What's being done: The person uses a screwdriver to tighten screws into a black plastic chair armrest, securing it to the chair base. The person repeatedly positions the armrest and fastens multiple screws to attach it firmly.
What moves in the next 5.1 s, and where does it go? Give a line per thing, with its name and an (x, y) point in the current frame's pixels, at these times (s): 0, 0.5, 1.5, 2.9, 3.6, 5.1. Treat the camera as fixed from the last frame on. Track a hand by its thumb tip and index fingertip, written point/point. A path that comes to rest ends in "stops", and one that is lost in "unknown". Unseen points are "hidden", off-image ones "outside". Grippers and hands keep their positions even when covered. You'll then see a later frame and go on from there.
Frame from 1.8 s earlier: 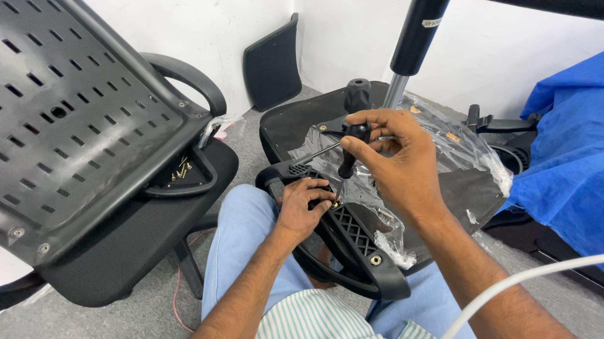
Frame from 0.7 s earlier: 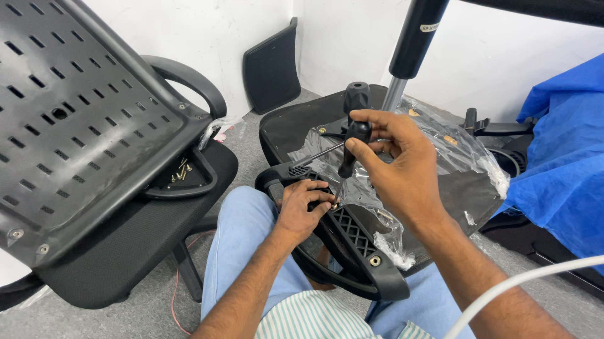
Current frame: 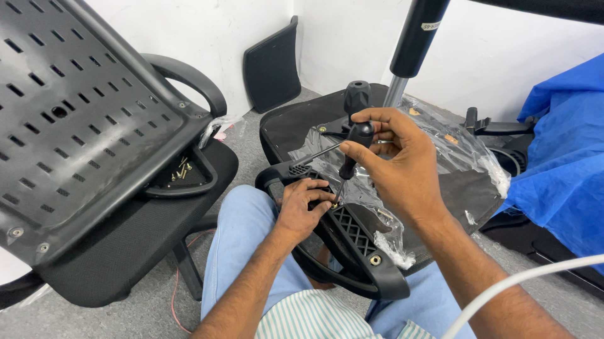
left hand: (330, 207)/(335, 201) (329, 207)/(334, 199) (333, 208)/(334, 199) (337, 208)/(329, 215) (344, 210)/(340, 220) (346, 211)/(335, 220)
right hand: (344, 150)/(354, 122) (337, 147)/(344, 116) (356, 133)/(349, 104) (340, 144)/(344, 113) (352, 145)/(346, 112) (350, 145)/(343, 105)

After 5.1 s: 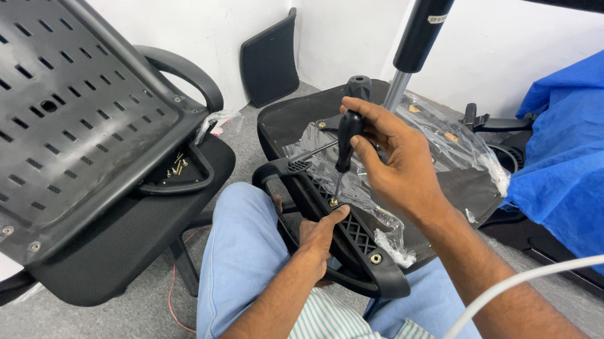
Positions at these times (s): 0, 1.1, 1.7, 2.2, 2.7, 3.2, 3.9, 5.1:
right hand: (354, 143)/(348, 102) (361, 148)/(343, 113) (346, 145)/(339, 111) (348, 138)/(344, 107) (345, 140)/(350, 103) (344, 141)/(345, 111) (355, 133)/(349, 96) (365, 138)/(355, 106)

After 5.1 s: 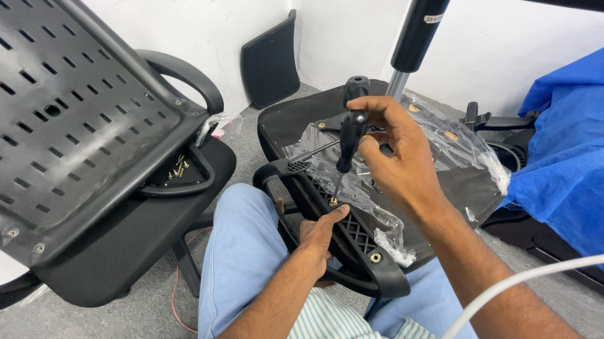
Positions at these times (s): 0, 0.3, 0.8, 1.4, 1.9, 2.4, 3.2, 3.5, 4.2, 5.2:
black-handled screwdriver: (346, 155) (348, 156) (346, 156) (350, 159) (371, 153) hidden hidden hidden hidden hidden
right hand: (363, 139)/(352, 107) (346, 141)/(352, 110) (343, 145)/(346, 114) (356, 141)/(355, 107) (340, 161)/(351, 161) (331, 205)/(346, 202) (330, 202)/(345, 202) (337, 201)/(335, 197) (338, 198)/(333, 197) (333, 203)/(343, 201)

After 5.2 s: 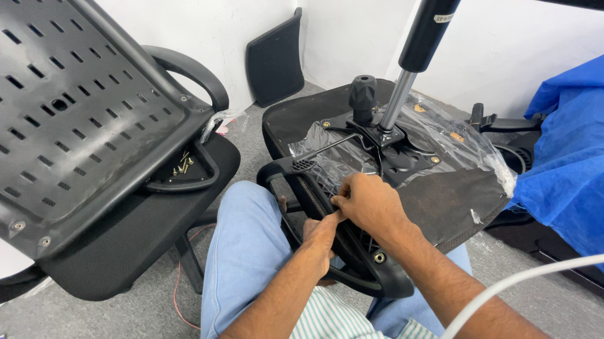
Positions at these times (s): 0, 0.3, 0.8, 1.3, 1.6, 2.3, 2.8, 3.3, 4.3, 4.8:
brass screw: hidden hidden (337, 200) (337, 200) (337, 200) (337, 195) (338, 196) (387, 196) hidden hidden
clear plastic wrap: (337, 168) (337, 168) (337, 168) (337, 168) (337, 168) (337, 168) (337, 168) (337, 168) (337, 168) (367, 189)
left hand: (347, 208)/(341, 217) (347, 208)/(344, 218) (347, 208)/(344, 221) (347, 210)/(343, 217) (348, 210)/(344, 218) (347, 210)/(346, 220) (350, 209)/(346, 216) (349, 210)/(342, 217) (293, 181)/(292, 195) (295, 177)/(286, 179)
right hand: (337, 202)/(347, 200) (340, 205)/(336, 200) (341, 201)/(337, 195) (337, 202)/(346, 201) (342, 197)/(336, 198) (341, 201)/(337, 189) (345, 194)/(340, 190) (396, 196)/(397, 194) (352, 244)/(373, 213) (385, 202)/(390, 203)

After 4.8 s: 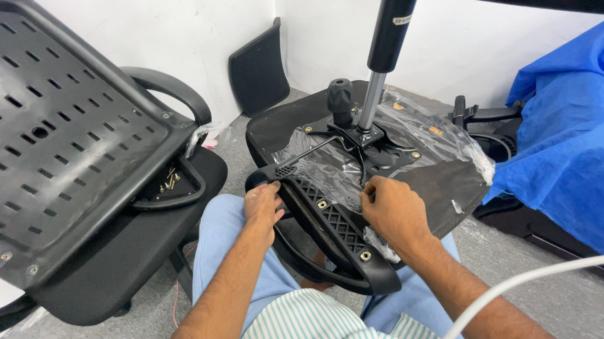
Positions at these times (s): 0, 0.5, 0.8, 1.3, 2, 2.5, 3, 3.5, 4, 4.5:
clear plastic wrap: (344, 186) (336, 183) (347, 174) (348, 175) (358, 177) (363, 195) (359, 187) (356, 189) (354, 180) (354, 172)
left hand: (277, 181)/(270, 184) (272, 180)/(261, 173) (266, 181)/(263, 169) (274, 157)/(277, 147) (342, 160)/(337, 159) (357, 152)/(349, 162) (335, 155)/(357, 157) (337, 157)/(351, 163) (346, 161)/(349, 165) (346, 162)/(341, 167)
right hand: (362, 197)/(368, 197) (349, 200)/(341, 189) (377, 177)/(369, 175) (378, 183)/(371, 166) (369, 169)/(371, 170) (357, 173)/(361, 170) (349, 158)/(355, 160) (346, 162)/(348, 161) (351, 165)/(356, 165) (353, 166)/(365, 154)

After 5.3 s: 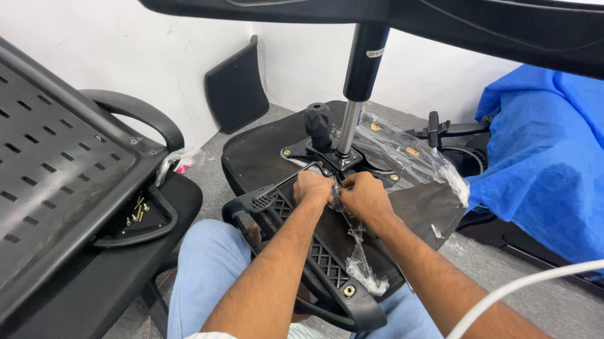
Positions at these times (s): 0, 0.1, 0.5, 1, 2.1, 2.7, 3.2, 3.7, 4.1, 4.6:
clear plastic wrap: (337, 196) (337, 196) (341, 199) (344, 199) (340, 202) (343, 206) (328, 186) stops
left hand: (332, 182)/(328, 187) (335, 182)/(333, 188) (333, 185)/(330, 183) (344, 191)/(340, 191) (334, 188)/(329, 187) (338, 191)/(333, 192) (298, 155)/(303, 156) (250, 178)/(246, 177) (270, 178)/(231, 187) (263, 180)/(257, 194)
right hand: (336, 191)/(346, 189) (345, 190)/(344, 188) (346, 191)/(344, 187) (347, 191)/(345, 187) (356, 192)/(350, 189) (342, 198)/(348, 196) (298, 236)/(342, 197) (297, 271)/(343, 212) (298, 291)/(335, 217) (301, 280)/(334, 207)

